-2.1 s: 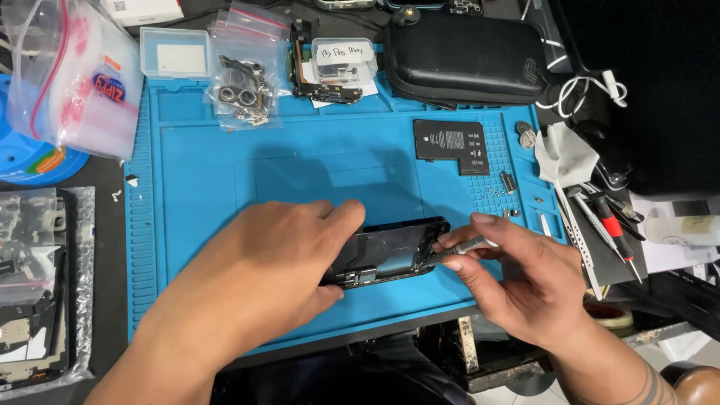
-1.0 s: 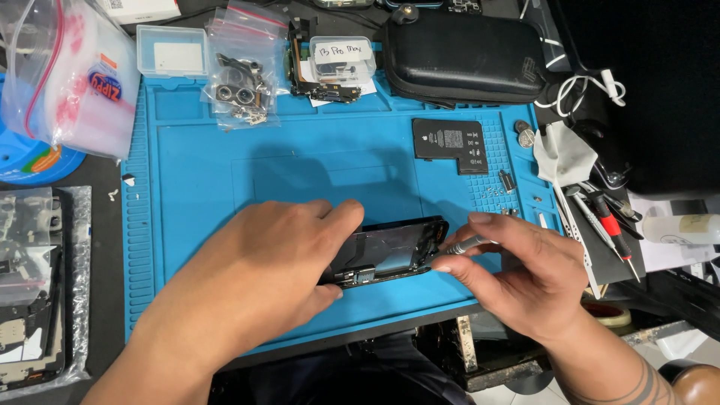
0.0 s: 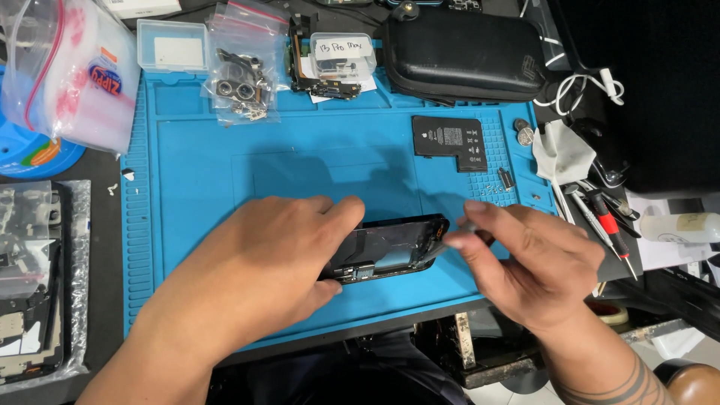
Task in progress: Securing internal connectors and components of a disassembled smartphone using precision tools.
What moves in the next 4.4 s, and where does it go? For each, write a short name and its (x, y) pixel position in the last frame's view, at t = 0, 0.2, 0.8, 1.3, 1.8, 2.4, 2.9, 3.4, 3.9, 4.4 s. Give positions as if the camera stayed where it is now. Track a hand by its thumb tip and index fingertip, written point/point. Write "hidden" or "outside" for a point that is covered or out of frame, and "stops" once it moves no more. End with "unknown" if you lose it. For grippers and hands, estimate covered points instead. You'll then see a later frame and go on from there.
left hand: (326, 290)/(333, 241) (327, 290)/(336, 239) (335, 293)/(335, 235) (344, 267)/(339, 235) (341, 270)/(348, 218) (349, 257)/(351, 219) (341, 284)/(373, 210) (328, 266)/(345, 259) (327, 257)/(328, 271) (322, 253)/(333, 255)
right hand: (450, 239)/(474, 209) (464, 234)/(477, 203) (455, 243)/(470, 207) (451, 254)/(470, 211) (453, 245)/(470, 205) (444, 246)/(471, 201) (450, 247)/(470, 204) (455, 241)/(466, 201) stops

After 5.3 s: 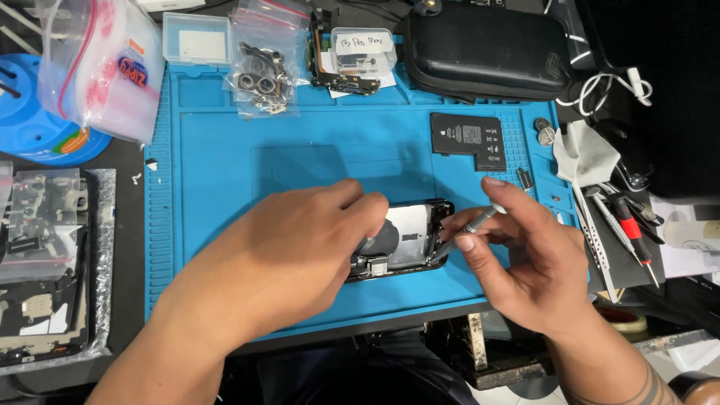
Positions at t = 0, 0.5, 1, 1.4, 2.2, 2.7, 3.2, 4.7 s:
right hand: (464, 241)/(486, 185) (465, 238)/(489, 179) (461, 253)/(489, 201) (457, 249)/(488, 190) (460, 247)/(496, 184) (460, 245)/(495, 185) (461, 244)/(496, 184) (470, 245)/(501, 184)

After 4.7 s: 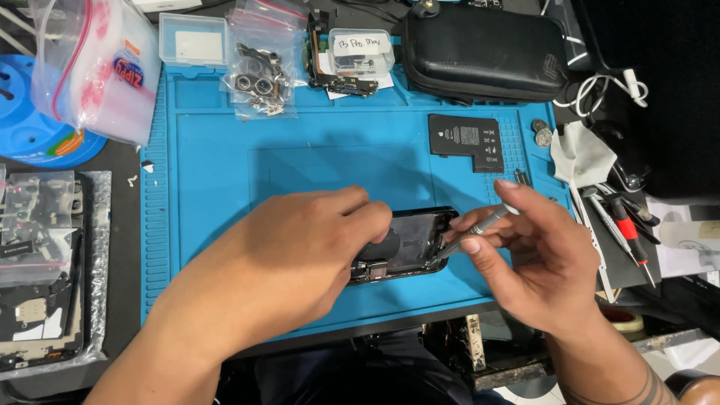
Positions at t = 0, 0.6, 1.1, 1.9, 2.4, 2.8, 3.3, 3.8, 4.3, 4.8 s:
silver precision screwdriver: (477, 228) (472, 231) (470, 235) (470, 235) (470, 235) (469, 236) (467, 238) (469, 235) (476, 235) (548, 234)
right hand: (468, 247)/(499, 186) (463, 247)/(493, 191) (460, 253)/(493, 196) (460, 252)/(488, 196) (460, 253)/(489, 195) (459, 253)/(489, 196) (463, 254)/(488, 195) (464, 251)/(487, 197) (468, 251)/(499, 196) outside/(693, 215)

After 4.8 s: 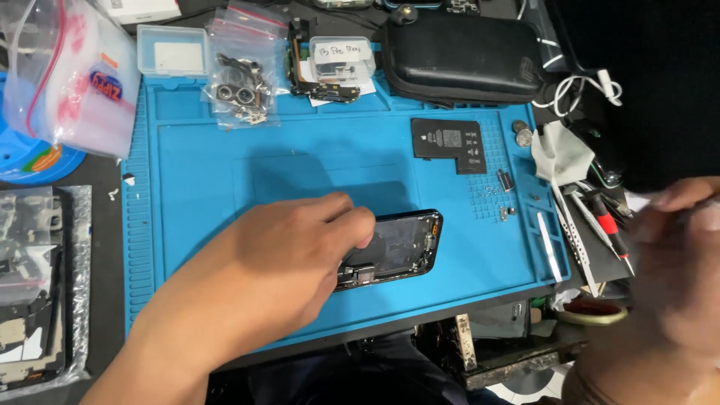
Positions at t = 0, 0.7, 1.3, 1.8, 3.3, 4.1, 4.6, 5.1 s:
silver precision screwdriver: (534, 232) (599, 229) (606, 264) (483, 294) (550, 254) (609, 238) (603, 235) (610, 239)
silver perforated tweezers: (573, 231) (572, 231) (586, 236) (467, 281) (545, 248) (595, 236) (582, 229) (583, 232)
left hand: (321, 256)/(349, 252) (314, 254)/(348, 250) (316, 257)/(345, 252) (325, 260)/(343, 264) (320, 256)/(343, 251) (322, 259)/(342, 252) (322, 254)/(346, 242) (324, 254)/(349, 236)
right hand: (709, 209)/(670, 210) (579, 250)/(579, 247) (572, 283)/(574, 242) (468, 291)/(450, 261) (532, 247)/(530, 224) (590, 245)/(602, 220) (587, 241)/(596, 221) (581, 248)/(605, 227)

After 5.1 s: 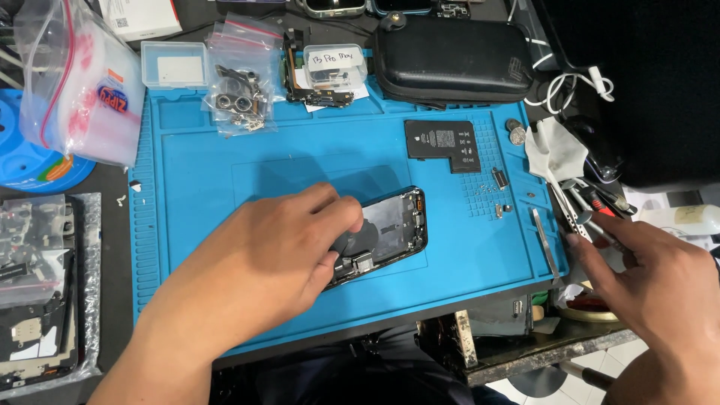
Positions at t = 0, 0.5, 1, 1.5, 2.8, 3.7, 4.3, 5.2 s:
silver precision screwdriver: (604, 233) (600, 235) (593, 237) (591, 236) hidden (626, 253) (423, 283) (413, 297)
left hand: (317, 253)/(341, 235) (317, 252)/(367, 216) (318, 249)/(353, 208) (319, 248)/(351, 209) (349, 294)/(355, 197) (326, 299)/(356, 204) (333, 305)/(352, 220) (350, 306)/(356, 232)
right hand: (576, 243)/(600, 221) (576, 245)/(597, 224) (566, 250)/(583, 223) (567, 251)/(583, 221) (574, 242)/(582, 220) (659, 255)/(633, 241) (427, 296)/(445, 263) (407, 313)/(421, 296)

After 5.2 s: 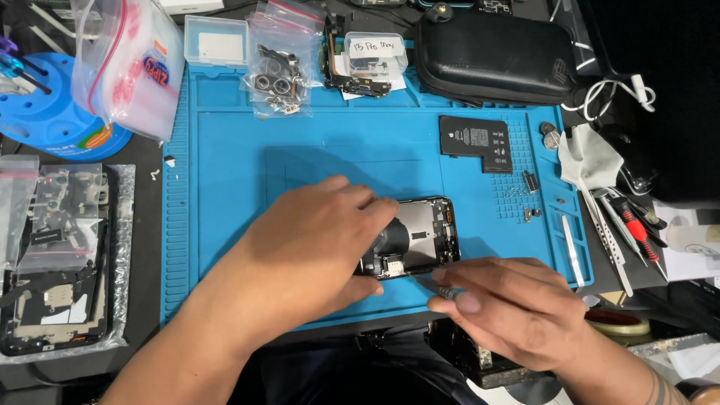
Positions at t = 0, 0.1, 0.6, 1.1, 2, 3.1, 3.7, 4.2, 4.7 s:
silver precision screwdriver: (448, 292) (448, 294) (441, 279) (447, 281) (441, 281) hidden hidden hidden hidden
left hand: (374, 298)/(385, 224) (368, 302)/(384, 226) (361, 299)/(387, 217) (365, 300)/(383, 226) (359, 299)/(377, 230) (352, 286)/(357, 211) (367, 288)/(363, 186) (368, 276)/(363, 179) (364, 264)/(367, 174)
right hand: (437, 309)/(461, 292) (429, 314)/(459, 299) (451, 293)/(446, 273) (454, 290)/(448, 264) (456, 293)/(455, 274) (373, 299)/(357, 275) (368, 299)/(370, 291) (368, 291)/(371, 287) (378, 296)/(375, 279)

